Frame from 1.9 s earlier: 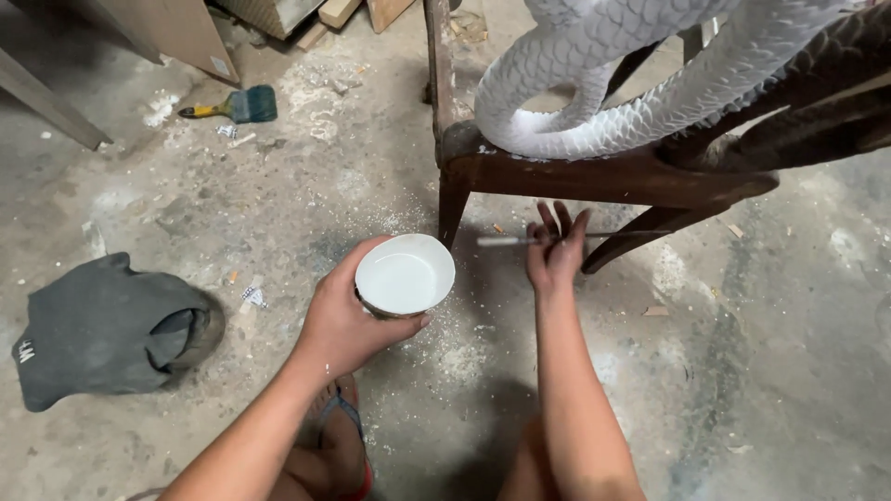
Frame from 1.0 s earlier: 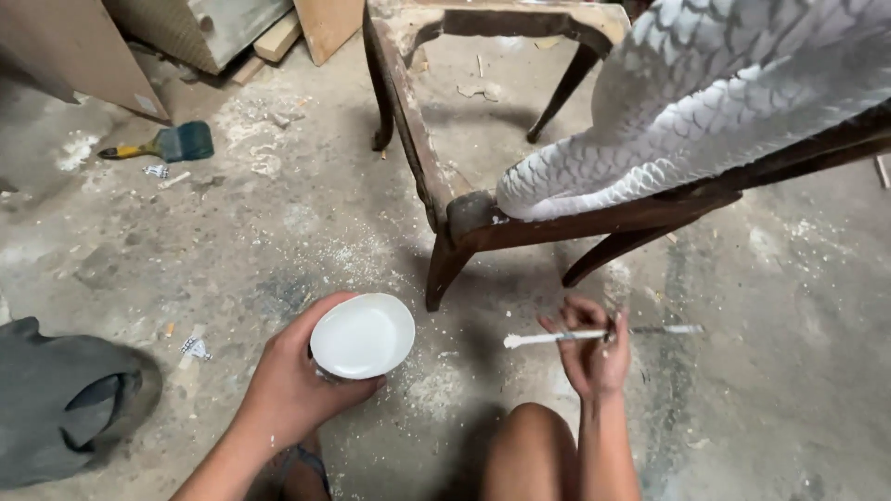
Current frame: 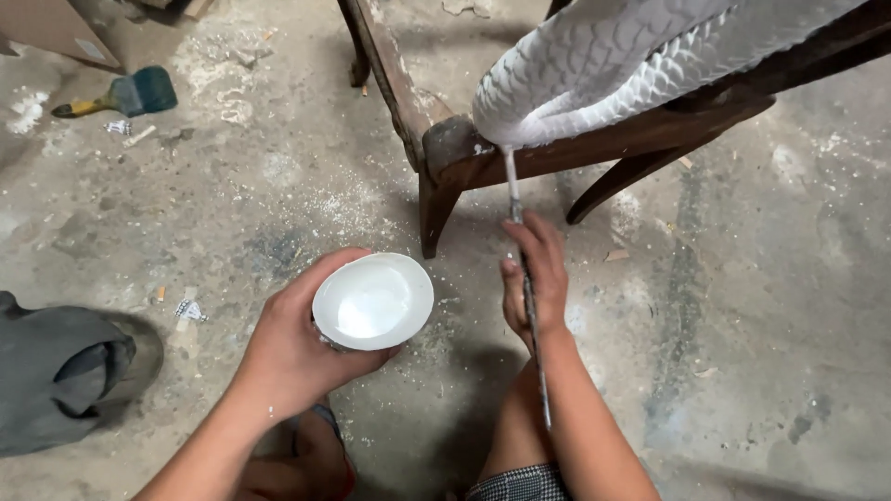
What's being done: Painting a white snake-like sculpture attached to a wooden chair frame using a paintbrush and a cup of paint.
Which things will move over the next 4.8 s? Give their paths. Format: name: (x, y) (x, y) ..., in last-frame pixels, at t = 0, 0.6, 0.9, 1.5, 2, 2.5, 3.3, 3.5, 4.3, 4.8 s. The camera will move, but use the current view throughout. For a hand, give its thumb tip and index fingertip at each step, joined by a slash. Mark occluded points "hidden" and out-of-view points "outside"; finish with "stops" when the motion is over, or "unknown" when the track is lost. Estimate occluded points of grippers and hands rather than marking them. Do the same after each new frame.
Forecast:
paper cup of white paint: (372, 302) (382, 310) (397, 312) (395, 308) (385, 310) stops
long thin paintbrush: (526, 285) (607, 310) (581, 312) (516, 258) (524, 254) (543, 245) (524, 257) (518, 269) (546, 283) (574, 295)
left hand: (385, 356)/(368, 258) (390, 362)/(379, 266) (404, 364)/(390, 268) (403, 366)/(393, 266) (393, 364)/(386, 266) stops
right hand: (505, 256)/(506, 227) (580, 266)/(576, 242) (555, 254)/(549, 221) (497, 228)/(498, 193) (503, 224)/(508, 191) (505, 227)/(525, 192) (488, 223)/(518, 178) (480, 236)/(514, 188) (518, 231)/(542, 197) (559, 241)/(566, 209)

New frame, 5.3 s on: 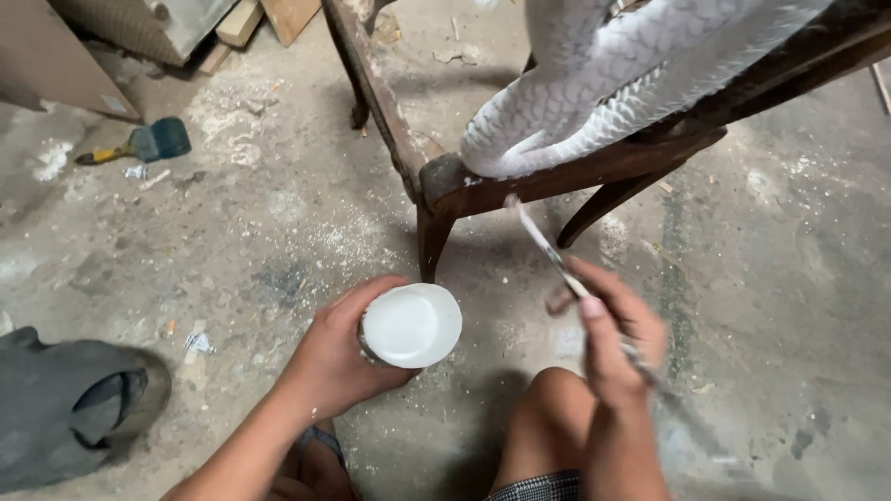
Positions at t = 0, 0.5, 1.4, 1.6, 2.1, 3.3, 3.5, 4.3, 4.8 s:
paper cup of white paint: (409, 326) (429, 330) (414, 319) (415, 323) (410, 326) (397, 318) (393, 316) (365, 319) (402, 327)
long thin paintbrush: (606, 320) (601, 331) (597, 289) (571, 327) (560, 310) (756, 290) outside outside (711, 392)
left hand: (410, 371)/(406, 286) (419, 377)/(426, 290) (413, 366)/(412, 278) (416, 366)/(410, 283) (411, 372)/(407, 287) (408, 368)/(399, 289) (401, 366)/(388, 284) (377, 369)/(371, 293) (402, 372)/(399, 292)
right hand: (584, 302)/(574, 265) (465, 328)/(471, 330) (612, 301)/(578, 283) (548, 290)/(547, 240) (540, 257)/(549, 219) (748, 261)/(708, 220) outside/(770, 407) (785, 430)/(744, 413) (582, 372)/(580, 358)

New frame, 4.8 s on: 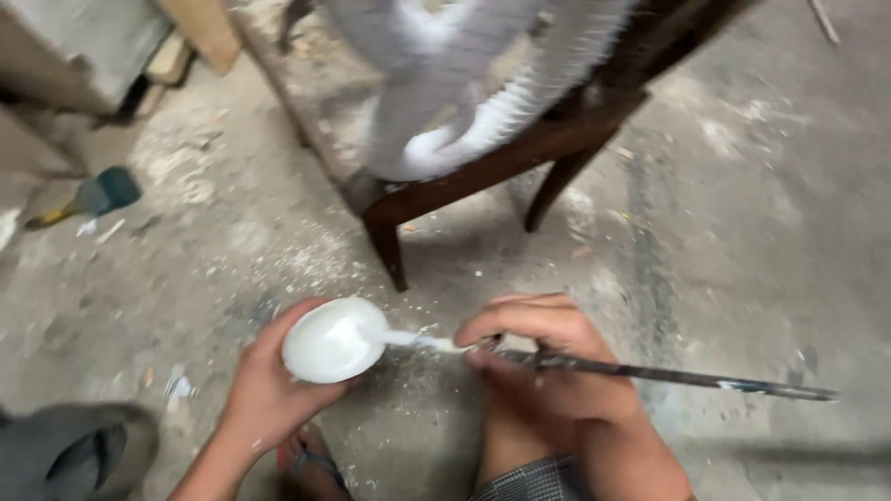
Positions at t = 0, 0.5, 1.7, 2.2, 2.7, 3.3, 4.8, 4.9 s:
paper cup of white paint: (334, 341) (361, 342) (327, 323) (335, 326) (339, 332) (343, 331) (356, 337) (355, 339)
long thin paintbrush: (599, 367) (525, 328) (545, 301) (516, 310) (518, 326) (536, 300) (565, 240) (575, 226)
left hand: (341, 386)/(326, 307) (359, 391)/(343, 302) (351, 368)/(322, 291) (351, 375)/(326, 292) (356, 380)/(330, 297) (365, 377)/(335, 298) (378, 385)/(349, 304) (378, 387)/(348, 303)
right hand: (476, 366)/(466, 354) (417, 338)/(416, 335) (522, 291)/(524, 251) (491, 297)/(487, 260) (479, 291)/(473, 254) (499, 276)/(485, 245) (549, 220)/(517, 208) (576, 208)/(543, 190)

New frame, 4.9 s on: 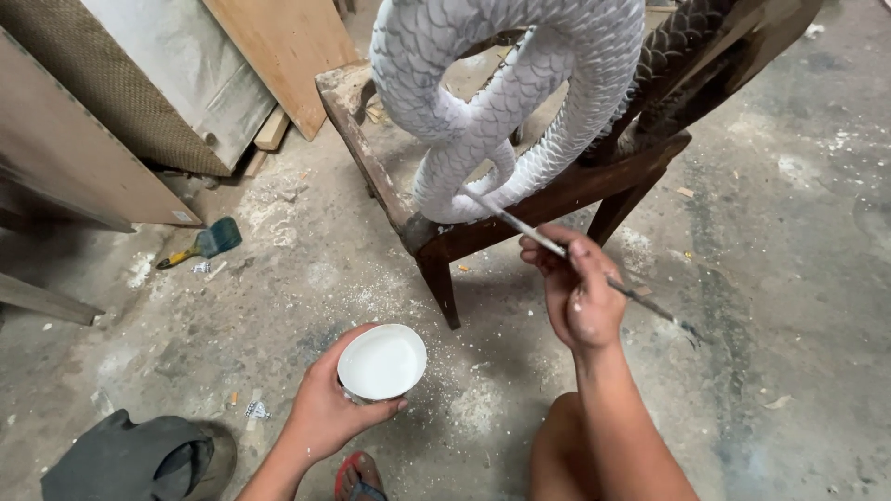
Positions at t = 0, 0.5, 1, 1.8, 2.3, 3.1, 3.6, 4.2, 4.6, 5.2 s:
long thin paintbrush: (578, 262) (572, 301) (540, 328) (519, 330) (495, 331) (561, 326) (549, 322) (571, 351) (555, 322) (562, 320)
left hand: (399, 409)/(378, 331) (395, 406)/(377, 330) (394, 406)/(379, 329) (393, 409)/(378, 330) (392, 409)/(379, 330) (391, 407)/(377, 329) (385, 404)/(374, 325) (384, 405)/(376, 328) (378, 410)/(373, 331) (398, 393)/(386, 320)
right hand: (578, 245)/(546, 230) (549, 284)/(536, 265) (520, 296)/(517, 278) (505, 303)/(503, 286) (477, 314)/(468, 293) (534, 293)/(526, 276) (544, 302)/(531, 279) (501, 349)/(506, 357) (464, 331)/(464, 340) (539, 315)/(525, 319)

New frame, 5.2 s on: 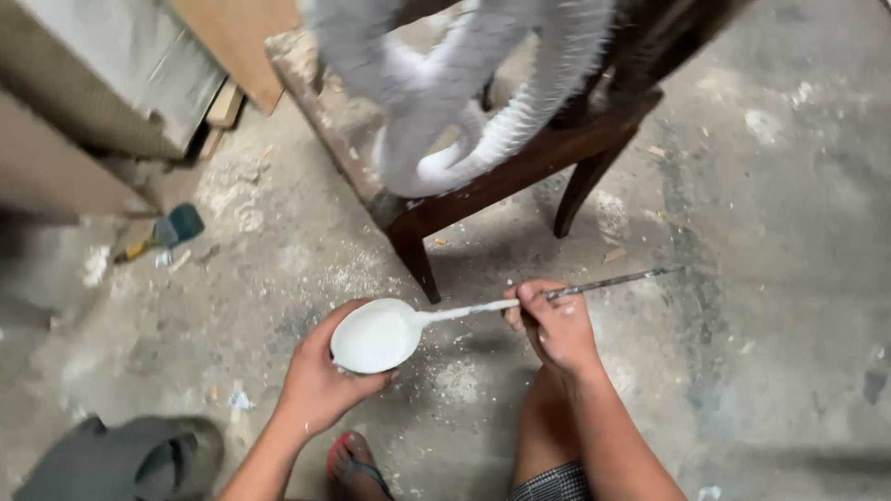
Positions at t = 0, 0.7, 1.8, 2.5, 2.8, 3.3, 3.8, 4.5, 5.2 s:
paper cup of white paint: (374, 337) (353, 350) (356, 354) (358, 355) (360, 357) (363, 358) (365, 361) (366, 361) (368, 349)
long thin paintbrush: (550, 294) (545, 277) (547, 259) (539, 263) (570, 260) (542, 293) (575, 269) (545, 281) (576, 261)
left hand: (388, 380)/(369, 306) (378, 392)/(351, 322) (380, 395)/(355, 325) (381, 397)/(361, 326) (380, 400)/(361, 326) (383, 403)/(362, 327) (386, 405)/(366, 329) (385, 405)/(366, 330) (390, 391)/(365, 322)
right hand: (526, 290)/(513, 295) (527, 255)/(521, 238) (546, 241)/(529, 227) (537, 245)/(520, 232) (560, 236)/(544, 224) (517, 262)/(510, 244) (552, 234)/(542, 219) (530, 250)/(523, 237) (571, 239)/(567, 221)

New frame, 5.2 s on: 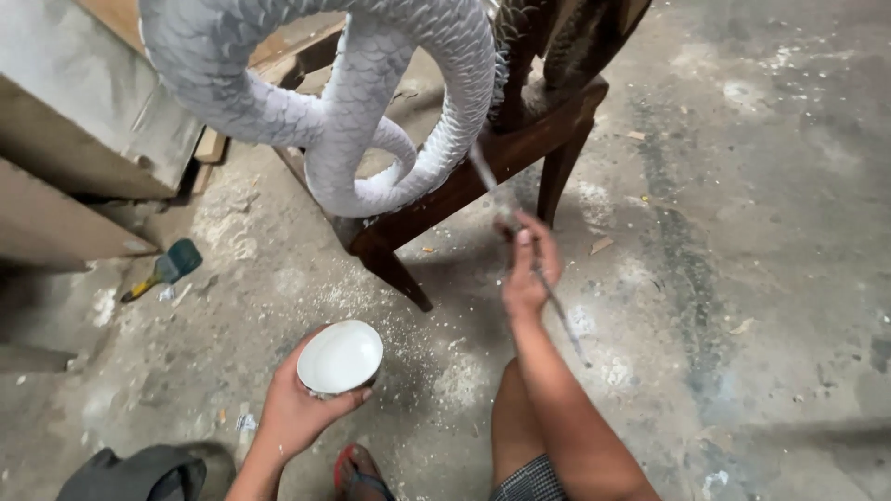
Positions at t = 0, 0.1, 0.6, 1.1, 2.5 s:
paper cup of white paint: (340, 359) (340, 356) (349, 365) (353, 371) (408, 338)
long thin paintbrush: (529, 253) (511, 271) (492, 266) (516, 250) (488, 338)
left hand: (363, 397)/(337, 333) (367, 394)/(340, 332) (376, 404)/(349, 338) (381, 415)/(347, 342) (403, 380)/(396, 305)
right hand: (521, 233)/(517, 215) (494, 248)/(488, 232) (473, 248)/(473, 225) (513, 235)/(501, 211) (402, 333)/(403, 328)

